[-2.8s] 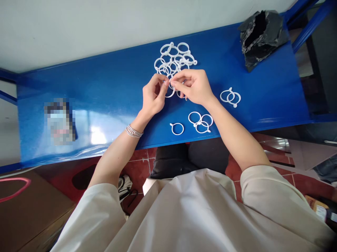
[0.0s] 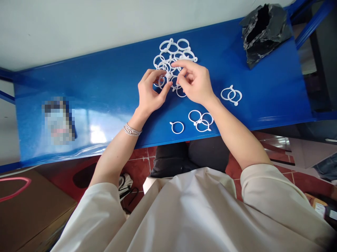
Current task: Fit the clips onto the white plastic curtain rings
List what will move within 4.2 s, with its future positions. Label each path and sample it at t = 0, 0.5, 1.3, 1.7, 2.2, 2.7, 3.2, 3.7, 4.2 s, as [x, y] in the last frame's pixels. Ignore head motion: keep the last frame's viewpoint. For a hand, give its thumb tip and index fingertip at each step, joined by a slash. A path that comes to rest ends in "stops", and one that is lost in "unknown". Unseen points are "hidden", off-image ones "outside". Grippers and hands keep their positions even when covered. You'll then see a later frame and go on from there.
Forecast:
white plastic curtain ring: [163, 82] [163, 81] [170, 86] [169, 84] [166, 82] [170, 83] [170, 85] [169, 86] [167, 82]
white plastic curtain ring: [227, 94] [227, 94] [227, 94] [227, 94] [227, 94] [227, 94] [227, 94] [223, 93] [200, 81]
left hand: [173, 87]/[168, 74] [173, 89]/[169, 76] [177, 92]/[174, 79] [178, 92]/[172, 77] [172, 88]/[168, 74] [175, 89]/[171, 80] [177, 89]/[172, 81] [177, 89]/[172, 81] [176, 87]/[167, 75]
right hand: [174, 72]/[169, 67] [173, 73]/[172, 68] [170, 76]/[172, 79] [170, 74]/[173, 75] [174, 92]/[174, 80] [184, 71]/[185, 61] [216, 97]/[218, 90] [216, 94]/[219, 88] [195, 79]/[195, 78]

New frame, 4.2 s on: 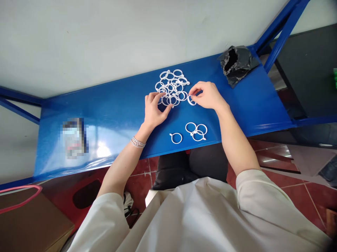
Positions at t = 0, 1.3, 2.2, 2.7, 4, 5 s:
white plastic curtain ring: [192, 100] [173, 109] [172, 109] [172, 106] stops
left hand: [173, 104]/[166, 96] [172, 106]/[169, 112] [169, 106]/[165, 112] [173, 102]/[166, 111] [173, 100]/[164, 115] [173, 101]/[170, 113]
right hand: [188, 98]/[188, 97] [176, 105]/[172, 111] [173, 104]/[170, 109] [174, 101]/[166, 99] [176, 107]/[170, 111] [173, 105]/[168, 106]

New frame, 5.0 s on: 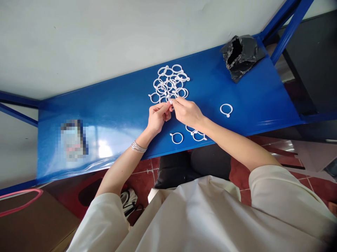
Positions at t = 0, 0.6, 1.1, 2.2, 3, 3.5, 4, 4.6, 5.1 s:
white plastic curtain ring: [172, 105] [170, 106] [171, 105] [174, 99] [167, 100] [164, 97] [164, 101] [164, 105] [162, 103]
left hand: [173, 100]/[170, 113] [173, 97]/[169, 111] [176, 98]/[160, 114] [163, 96]/[168, 106] [177, 108]/[170, 93] [170, 102]/[169, 95] [172, 103]/[170, 104] [174, 104]/[169, 107] [172, 103]/[168, 103]
right hand: [173, 104]/[168, 104] [172, 102]/[166, 98] [174, 99]/[169, 102] [171, 93]/[176, 106] [167, 99]/[180, 109] [168, 104]/[170, 103] [170, 107]/[173, 107] [172, 110]/[174, 109] [177, 105]/[180, 105]

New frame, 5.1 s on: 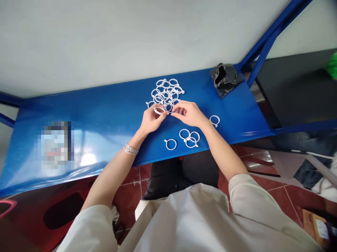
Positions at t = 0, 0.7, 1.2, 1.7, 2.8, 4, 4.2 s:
white plastic curtain ring: [214, 120] [202, 114] [163, 112] [165, 113] [164, 113] [168, 104] [170, 100]
left hand: [168, 111]/[164, 111] [163, 109]/[159, 108] [163, 108]/[163, 107] [165, 107]/[164, 110] [163, 107]/[159, 114] [163, 107]/[162, 105] [165, 108]/[164, 107]
right hand: [173, 114]/[175, 113] [204, 118]/[203, 118] [156, 107]/[163, 109] [162, 107]/[164, 109] [161, 104]/[163, 109] [166, 91]/[172, 105] [167, 91]/[173, 102]

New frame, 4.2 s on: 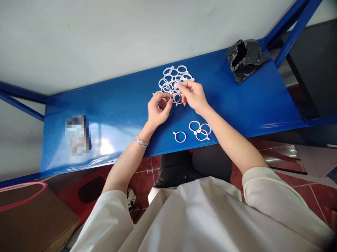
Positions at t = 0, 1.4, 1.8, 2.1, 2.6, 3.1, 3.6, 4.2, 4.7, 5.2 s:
white plastic curtain ring: [178, 88] [177, 101] [178, 98] [184, 88] hidden hidden hidden hidden hidden hidden
white plastic curtain ring: [194, 126] [194, 126] [194, 126] [194, 126] [188, 115] [175, 103] [176, 105] [174, 106] [176, 99] [176, 97]
left hand: [173, 99]/[172, 97] [171, 99]/[171, 104] [173, 99]/[171, 105] [191, 128]/[187, 120] [188, 119]/[187, 119] [171, 101]/[170, 105] [178, 103]/[175, 109] [175, 102]/[163, 113] [172, 95]/[168, 100] [171, 98]/[171, 91]
right hand: [174, 79]/[181, 92] [166, 105]/[179, 105] [168, 100]/[180, 103] [175, 87]/[180, 86] [179, 87]/[180, 82] [167, 98]/[172, 102] [168, 96]/[178, 107] [164, 98]/[182, 107] [171, 94]/[170, 103] [167, 95]/[171, 99]

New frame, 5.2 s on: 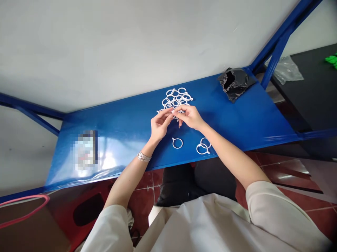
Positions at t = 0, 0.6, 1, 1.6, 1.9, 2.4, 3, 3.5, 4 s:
white plastic curtain ring: [177, 114] [177, 115] [178, 116] [175, 117] [177, 115] [187, 103] [190, 100] stops
left hand: [173, 116]/[173, 110] [170, 112]/[170, 111] [172, 114]/[172, 114] [169, 114]/[170, 115] [173, 115]/[173, 114] [177, 118]/[177, 119] [179, 119]/[179, 121] stops
right hand: [170, 113]/[173, 116] [170, 118]/[173, 111] [168, 120]/[168, 113] [169, 123]/[168, 118] [172, 114]/[176, 118] [182, 100]/[191, 109] [190, 98]/[198, 105] [190, 93]/[193, 104] [188, 93]/[189, 104]

